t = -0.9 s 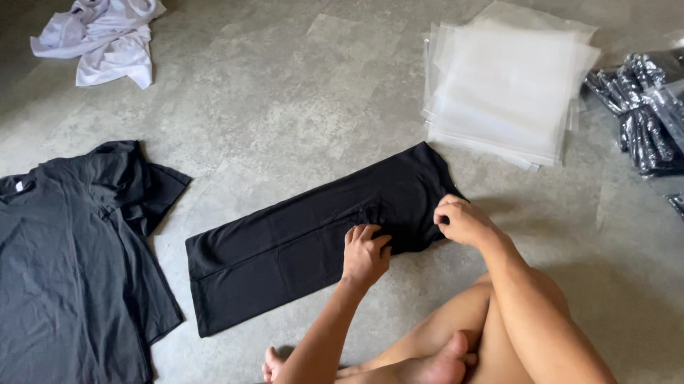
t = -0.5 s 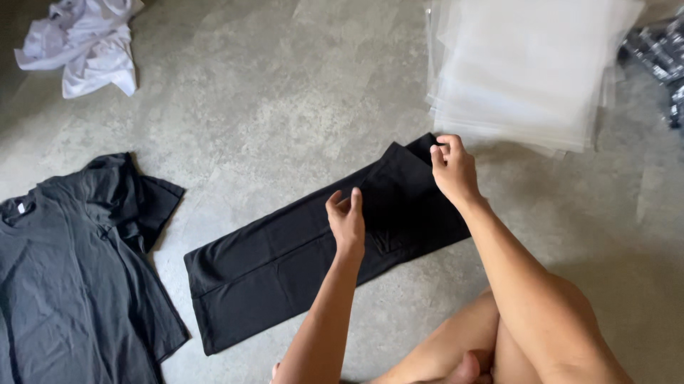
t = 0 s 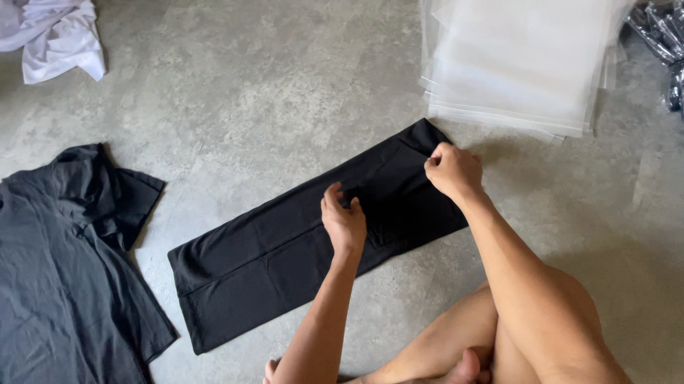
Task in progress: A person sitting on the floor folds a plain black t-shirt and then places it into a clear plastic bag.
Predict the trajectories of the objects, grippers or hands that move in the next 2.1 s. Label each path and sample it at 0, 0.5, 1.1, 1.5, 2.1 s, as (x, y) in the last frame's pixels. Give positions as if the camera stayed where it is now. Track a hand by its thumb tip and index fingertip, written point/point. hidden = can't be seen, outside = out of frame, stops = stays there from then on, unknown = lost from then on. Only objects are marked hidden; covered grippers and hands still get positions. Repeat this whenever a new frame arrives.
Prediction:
left hand: (354, 202)/(339, 186) (362, 204)/(356, 198) (379, 211)/(360, 184) (298, 216)/(275, 201) (179, 267)/(159, 260)
right hand: (427, 161)/(433, 162) (432, 163)/(437, 166) (395, 173)/(391, 147) (385, 175)/(385, 144) (383, 181)/(379, 154)

